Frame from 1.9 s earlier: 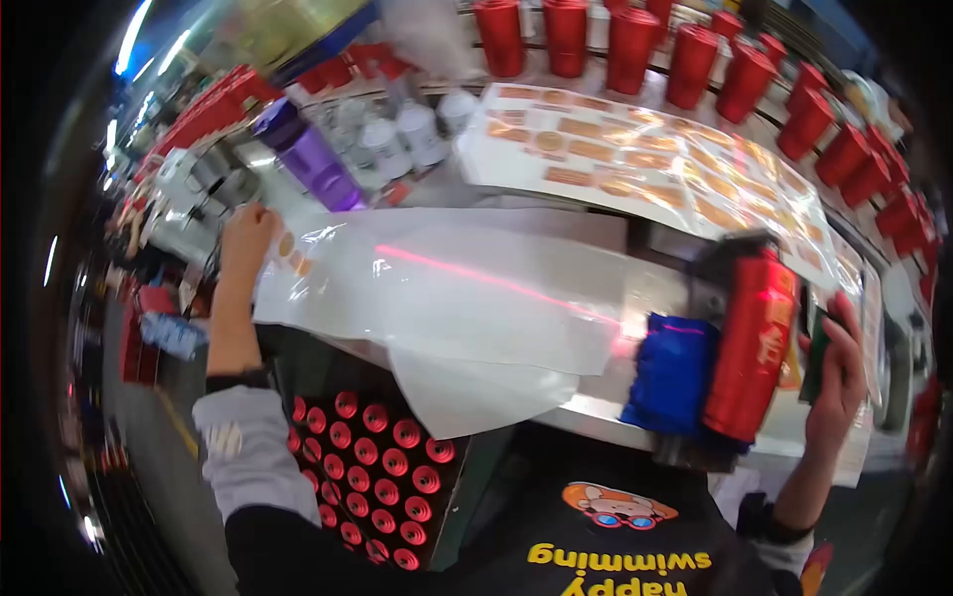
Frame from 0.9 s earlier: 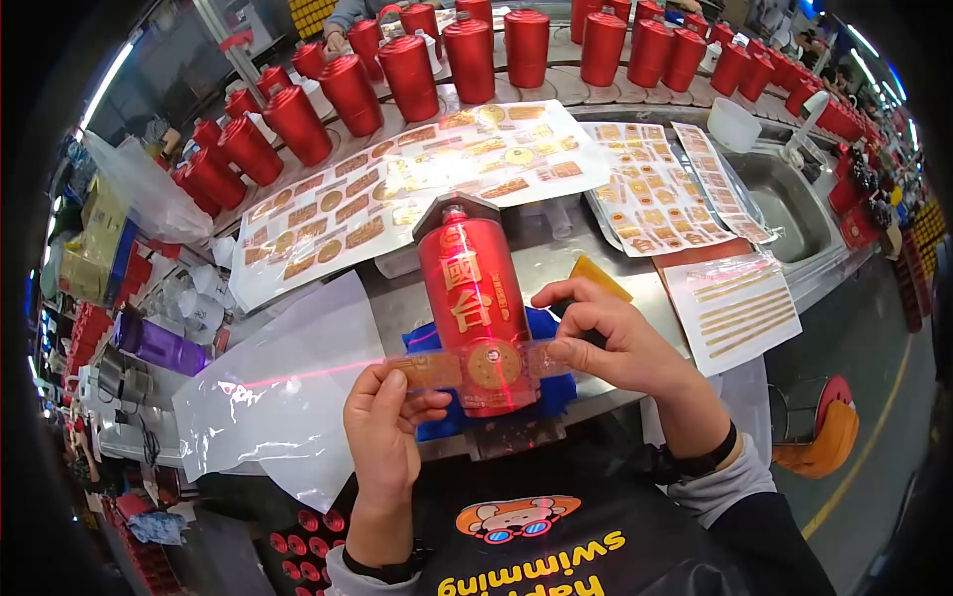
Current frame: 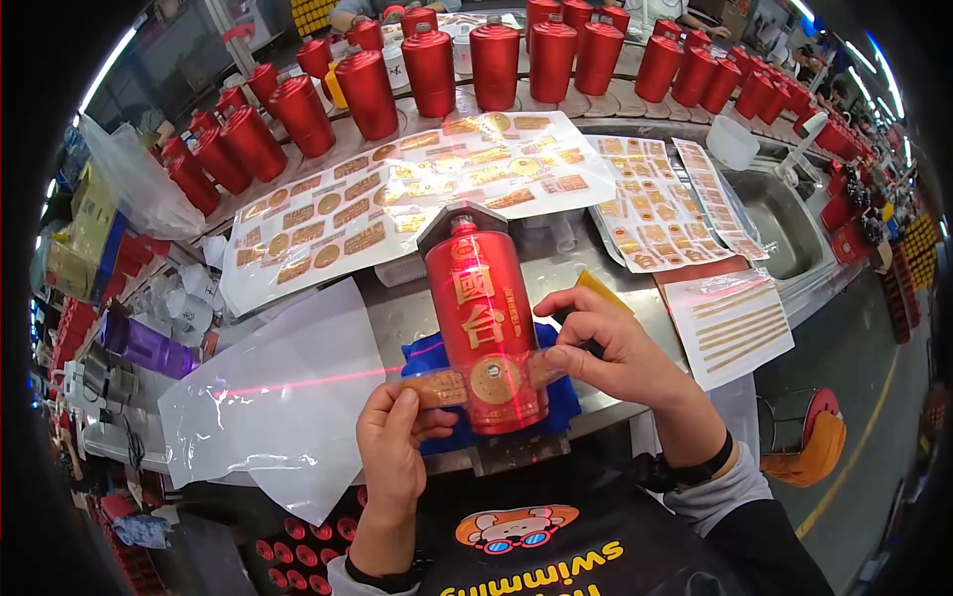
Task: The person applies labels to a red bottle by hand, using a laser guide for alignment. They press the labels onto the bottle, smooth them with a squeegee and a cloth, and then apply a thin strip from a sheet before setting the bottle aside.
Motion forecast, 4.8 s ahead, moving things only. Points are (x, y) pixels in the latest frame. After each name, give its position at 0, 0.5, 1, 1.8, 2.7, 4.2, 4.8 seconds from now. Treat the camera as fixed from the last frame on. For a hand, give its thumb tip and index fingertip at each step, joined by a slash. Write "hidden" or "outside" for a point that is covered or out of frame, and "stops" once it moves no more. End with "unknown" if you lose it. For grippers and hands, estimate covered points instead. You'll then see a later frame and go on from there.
left hand: (404, 389)/(418, 389) (407, 388)/(422, 390) (386, 389)/(391, 380) (489, 386)/(438, 321) (481, 380)/(439, 320) (488, 373)/(438, 322) (503, 455)/(465, 408)

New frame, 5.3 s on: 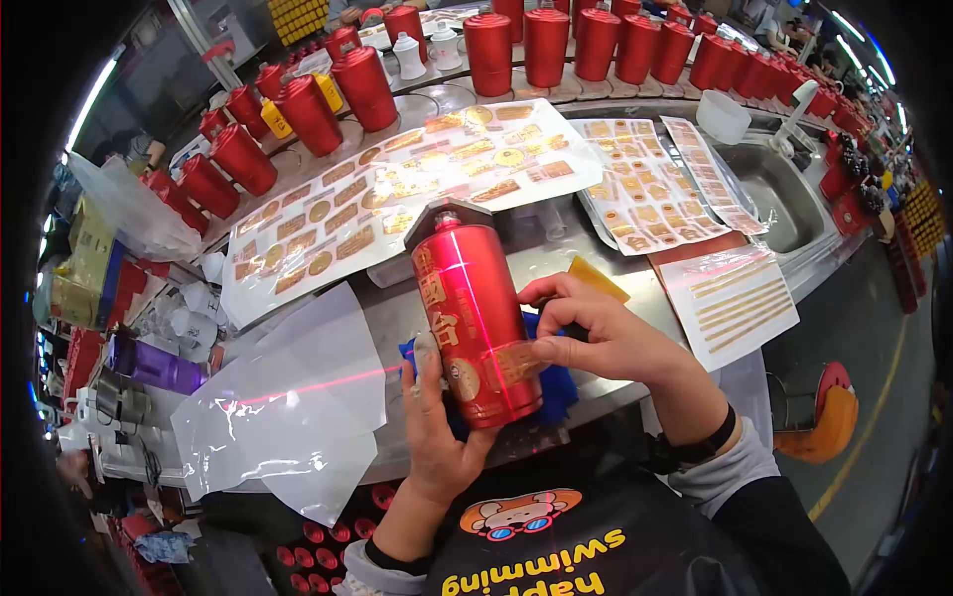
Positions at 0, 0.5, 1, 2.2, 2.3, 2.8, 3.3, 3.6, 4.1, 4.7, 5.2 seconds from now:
red bottle with gold characters: (475, 320) (477, 318) (477, 316) (490, 315) (490, 316) (510, 317) (493, 316) (497, 316) (483, 321) stops
gold label strip with round medallion: (484, 371) (494, 366) (498, 363) (509, 363) (511, 361) (518, 363) (500, 364) (496, 365) (489, 367) (506, 362) (505, 360)
dark green squeegee: hidden hidden hidden (541, 348) (552, 350) (570, 346) (548, 400) (586, 336) (548, 320) (559, 318) (550, 334)
left hand: (500, 418)/(430, 354) (514, 359)/(426, 295) (504, 358)/(425, 295) (496, 357)/(428, 294) (494, 357)/(425, 296) (551, 415)/(487, 329) (505, 406)/(483, 355) (514, 403)/(529, 353) (469, 422)/(476, 401) (491, 417)/(490, 381) (492, 419)/(517, 403)
right hand: (537, 354)/(544, 345) (532, 356)/(543, 351) (529, 354)/(541, 351) (553, 333)/(550, 304) (563, 335)/(561, 311) (573, 335)/(572, 311) (559, 415)/(559, 390) (585, 342)/(580, 317) (537, 342)/(531, 303) (551, 310)/(556, 297) (544, 321)/(546, 310)

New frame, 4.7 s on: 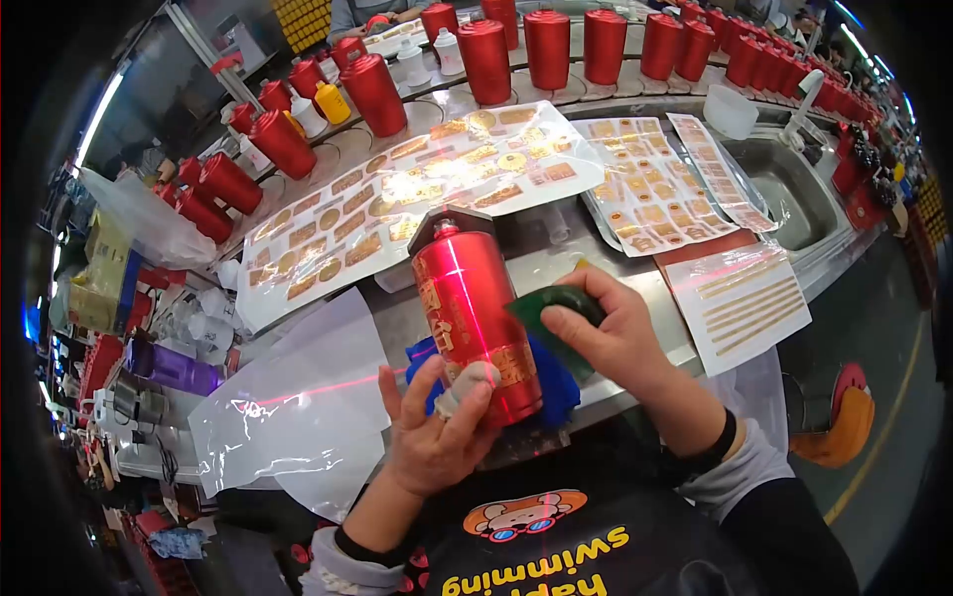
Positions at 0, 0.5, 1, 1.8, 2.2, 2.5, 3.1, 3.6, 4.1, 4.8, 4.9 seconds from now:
red bottle with gold characters: (475, 325) (474, 324) (470, 329) (463, 330) stops
gold label strip with round medallion: (503, 365) (503, 363) (477, 377) (485, 372) (476, 376) (474, 378) (471, 380) (472, 379) (471, 378) (488, 378) (491, 378)
dark green squeegee: (554, 322) (547, 338) (516, 355) (563, 334) (556, 337) hidden hidden hidden hidden hidden hidden
left hand: (490, 419)/(485, 384) (491, 421)/(513, 405) (491, 421)/(434, 375) (478, 406)/(426, 364) (444, 389)/(442, 393) (435, 385)/(432, 387) (435, 381)/(437, 388) (439, 378)/(439, 387) (444, 378)/(447, 388) (510, 427)/(457, 369) (507, 429)/(447, 370)
right hand: (545, 314)/(551, 301) (540, 325)/(543, 314) (534, 388)/(513, 366) (566, 329)/(547, 295) (538, 346)/(523, 298) (490, 375)/(523, 285) (479, 375)/(513, 285) (489, 367)/(509, 284) stops

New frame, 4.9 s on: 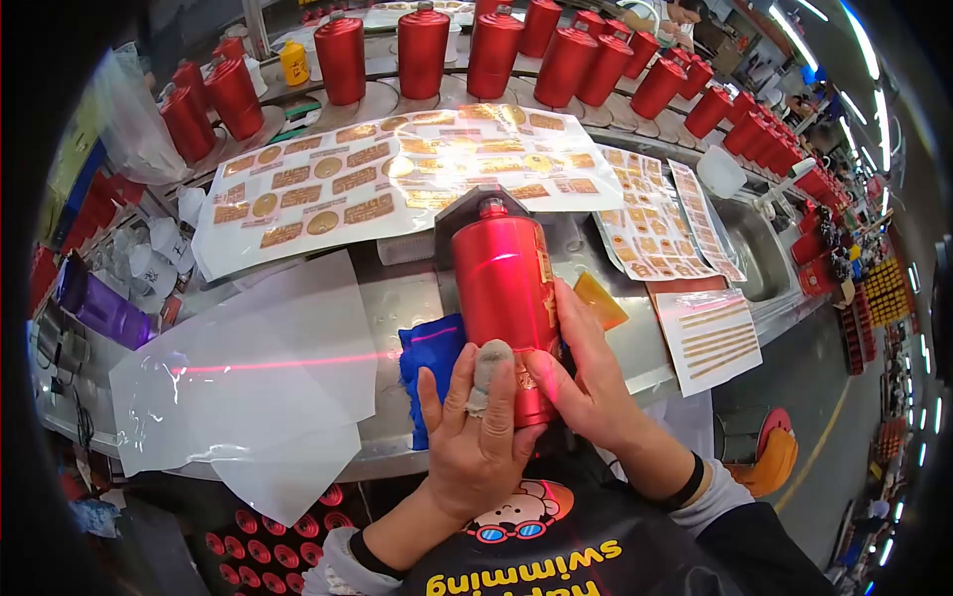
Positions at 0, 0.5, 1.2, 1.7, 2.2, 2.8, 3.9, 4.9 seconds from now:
dark green squeegee: hidden (545, 387) (579, 353) (585, 357) (595, 357) (580, 366) stops
left hand: (542, 428)/(496, 359) (524, 420)/(463, 347) (512, 368)/(455, 310) (467, 363)/(447, 309) (459, 369)/(459, 294) (487, 363)/(475, 365) (500, 357)/(462, 339) (499, 396)/(455, 329)
right hand: (530, 361)/(559, 283) (561, 399)/(550, 380) (578, 341)/(576, 331) (583, 341)/(581, 332) (593, 342)/(590, 332) (582, 354)/(579, 343) (578, 351)/(573, 342) (573, 351)/(570, 343)

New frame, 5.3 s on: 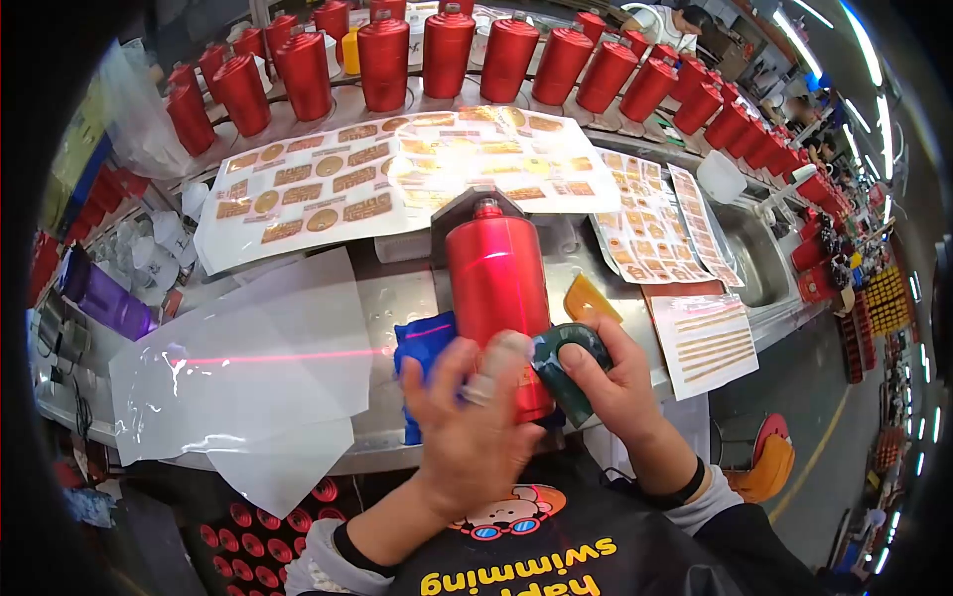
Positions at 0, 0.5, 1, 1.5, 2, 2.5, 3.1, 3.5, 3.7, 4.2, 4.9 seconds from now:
gold label strip with round medallion: (498, 366) (494, 366) (492, 363) (533, 366) (532, 362) (528, 369) (526, 367) (537, 372) (526, 366) stops
dark green squeegee: (567, 365) (510, 370) (502, 360) (575, 365) (523, 425) (571, 371) (566, 376) (566, 376) (565, 374) (598, 355) (580, 338)
left hand: (530, 420)/(508, 352) (507, 417)/(452, 345) (509, 417)/(454, 343) (531, 430)/(502, 352) (521, 411)/(471, 348) (490, 386)/(439, 309) (525, 421)/(504, 365) (542, 423)/(527, 355) (531, 421)/(502, 355) (524, 418)/(465, 338) (507, 356)/(459, 291)
right hand: (563, 351)/(562, 341) (543, 400)/(527, 383) (529, 405)/(515, 385) (581, 345)/(573, 339) (557, 445)/(541, 440) (577, 359)/(573, 353) (571, 363)/(569, 357) (570, 363)/(564, 355) (571, 364)/(565, 354) (607, 341)/(599, 319) (585, 344)/(575, 303)

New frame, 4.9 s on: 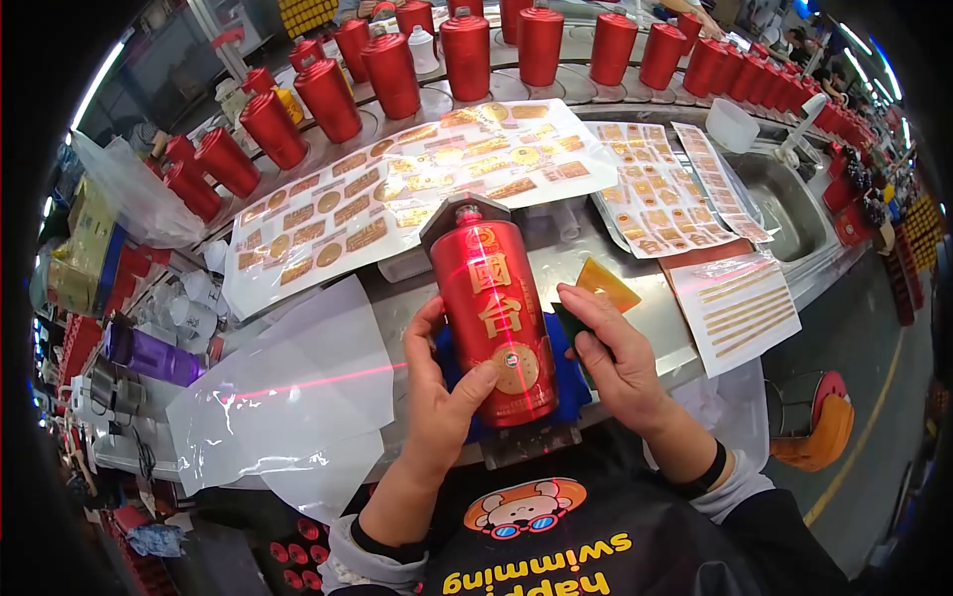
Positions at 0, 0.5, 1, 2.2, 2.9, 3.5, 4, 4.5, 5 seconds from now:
red bottle with gold characters: (494, 319) (491, 319) (493, 319) (491, 318) (493, 320) (498, 317) (498, 315) (500, 315) (519, 317)
gold label strip with round medallion: (514, 368) (515, 368) (514, 368) (512, 367) (500, 373) (511, 372) (529, 366) (534, 368) (547, 361)
left hand: (492, 361)/(447, 303) (477, 359)/(434, 287) (476, 359)/(434, 284) (474, 360)/(438, 281) (471, 362)/(445, 290) (531, 415)/(483, 342) (531, 413)/(506, 350) (516, 410)/(529, 368) (525, 412)/(526, 363)
right hand: (581, 337)/(563, 296) (573, 341)/(562, 292) (568, 345)/(558, 294) (498, 365)/(542, 272) (537, 356)/(543, 285) (535, 416)/(541, 318) (535, 417)/(541, 321) (543, 409)/(545, 322) (571, 384)/(564, 310)

